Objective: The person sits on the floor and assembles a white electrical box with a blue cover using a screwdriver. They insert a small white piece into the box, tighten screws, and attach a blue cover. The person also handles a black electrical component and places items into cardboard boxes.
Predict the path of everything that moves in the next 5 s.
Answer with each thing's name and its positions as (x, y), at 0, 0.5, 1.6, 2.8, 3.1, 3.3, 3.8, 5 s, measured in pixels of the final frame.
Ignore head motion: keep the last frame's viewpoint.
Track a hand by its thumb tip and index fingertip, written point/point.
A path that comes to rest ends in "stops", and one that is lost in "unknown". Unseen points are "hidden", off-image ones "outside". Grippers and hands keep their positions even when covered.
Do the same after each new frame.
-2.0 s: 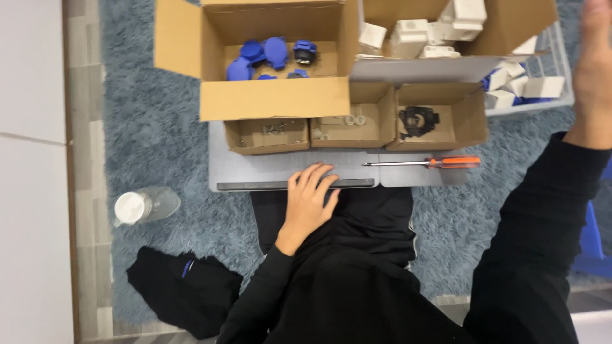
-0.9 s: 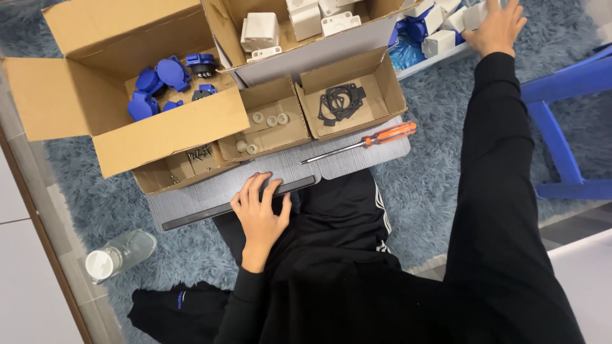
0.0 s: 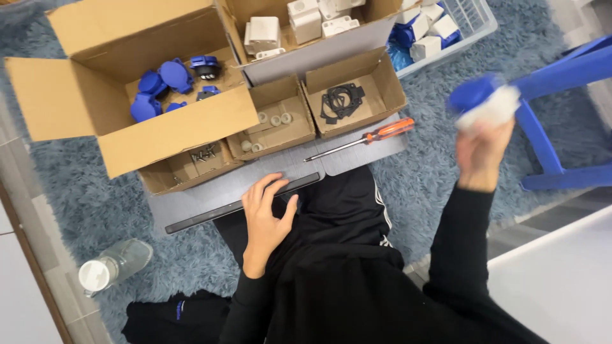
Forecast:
white electrical box with blue cover: (485, 103) (275, 187) (271, 177) (278, 179) stops
left hand: (294, 195)/(287, 183) (280, 197)/(278, 179) (284, 171)/(269, 169) (282, 180)/(281, 176) (278, 176)/(281, 174) (287, 178)/(281, 170) (281, 175)/(286, 168) (278, 177)/(282, 171)
right hand: (470, 117)/(493, 88) (284, 200)/(272, 170) (278, 185)/(272, 159) stops

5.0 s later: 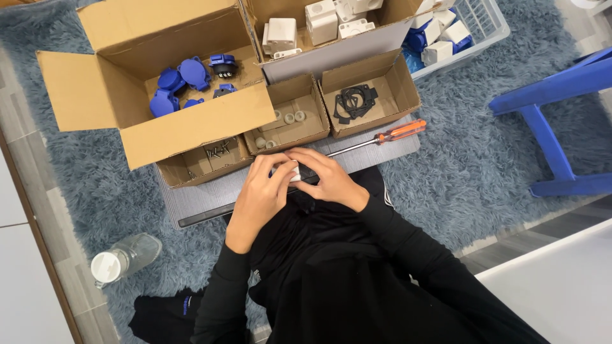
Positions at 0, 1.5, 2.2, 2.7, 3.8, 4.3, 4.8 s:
small white threaded plug: hidden hidden hidden hidden (280, 169) (269, 178) (265, 177)
left hand: (292, 171)/(296, 165) (290, 173)/(300, 168) (300, 171)/(292, 161) (300, 173)/(292, 162) (287, 170)/(282, 167) (272, 175)/(277, 170) (264, 178)/(275, 165)

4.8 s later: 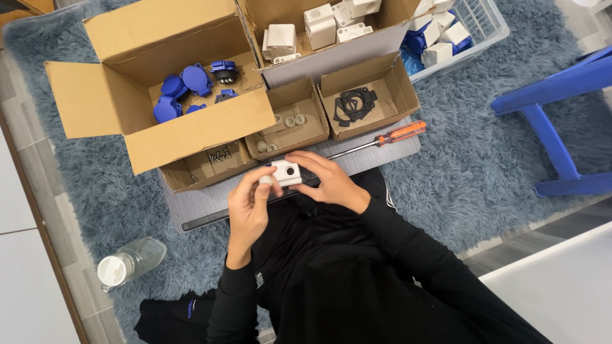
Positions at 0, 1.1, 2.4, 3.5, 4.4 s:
small white threaded plug: (266, 181) (260, 181) (259, 179) (297, 131) (297, 131)
left hand: (265, 182)/(276, 169) (261, 182)/(262, 176) (272, 183)/(254, 179) (290, 177)/(286, 178) (297, 185)/(274, 172)
right hand: (290, 186)/(287, 158) (291, 186)/(288, 158) (291, 187)/(287, 159) (295, 188)/(290, 160) (404, 147)/(410, 126)

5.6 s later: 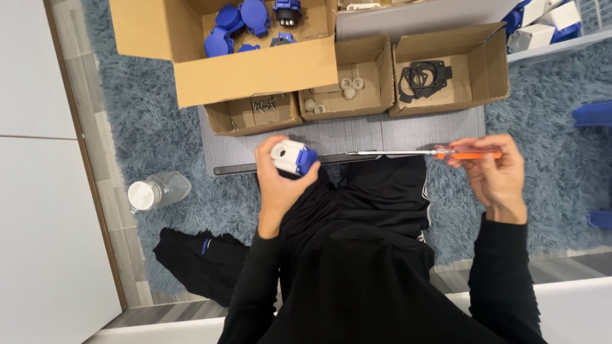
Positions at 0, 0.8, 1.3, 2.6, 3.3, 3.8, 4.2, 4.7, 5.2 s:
white electrical box with blue cover: (294, 158) (305, 147) (311, 144) stops
orange-handled screwdriver: (435, 152) (405, 156) (405, 151) (402, 157) stops
left hand: (318, 165)/(284, 139) (323, 159)/(310, 136) (325, 152)/(316, 135) stops
right hand: (484, 153)/(477, 147) (449, 155)/(448, 150) (450, 151)/(450, 147) (436, 148)/(430, 161) (427, 165)/(433, 153) (426, 157)/(426, 152) (422, 161)/(421, 148) (425, 164)/(430, 150) (429, 161)/(428, 155)

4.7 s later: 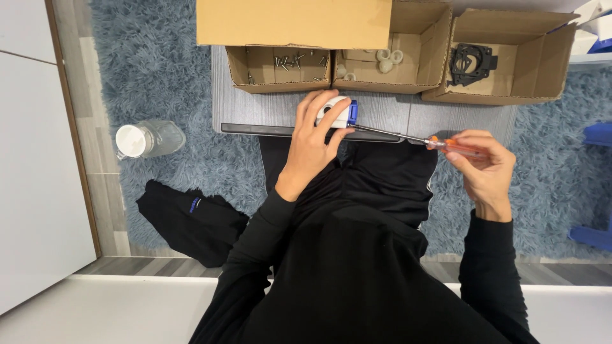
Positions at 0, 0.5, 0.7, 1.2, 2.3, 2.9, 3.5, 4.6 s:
left hand: (351, 123)/(349, 102) (352, 125)/(348, 102) (351, 126)/(349, 104) (344, 127)/(348, 104) (344, 126)/(349, 104) (344, 125)/(348, 103) (345, 126)/(348, 104) (352, 121)/(354, 116)
right hand: (448, 155)/(458, 142) (453, 152)/(453, 146) (453, 154)/(454, 138) (455, 149)/(453, 144) (457, 142)/(452, 143) (456, 143)/(452, 142) (456, 144)/(453, 142) (467, 156)/(471, 148)

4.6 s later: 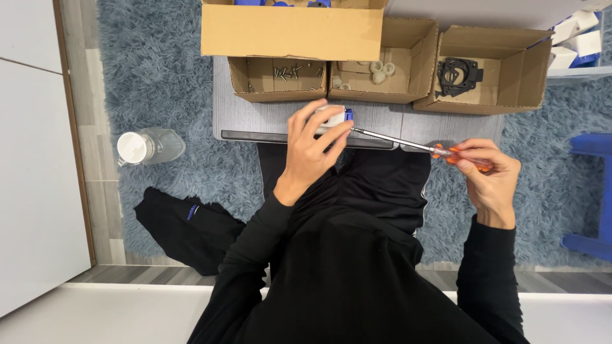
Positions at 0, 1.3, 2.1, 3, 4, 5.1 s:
white electrical box with blue cover: (333, 118) (334, 120) (337, 128) stops
orange-handled screwdriver: (434, 150) (448, 144) (441, 150) (434, 154) stops
left hand: (347, 126)/(349, 122) (349, 135)/(336, 104) (358, 145)/(342, 121) (361, 150)/(351, 123) (359, 148)/(356, 124) (360, 149)/(357, 125)
right hand: (458, 160)/(461, 154) (490, 151)/(490, 146) (482, 153)/(480, 151) (470, 152)/(461, 152) (456, 154)/(455, 153) (457, 152)/(450, 156)

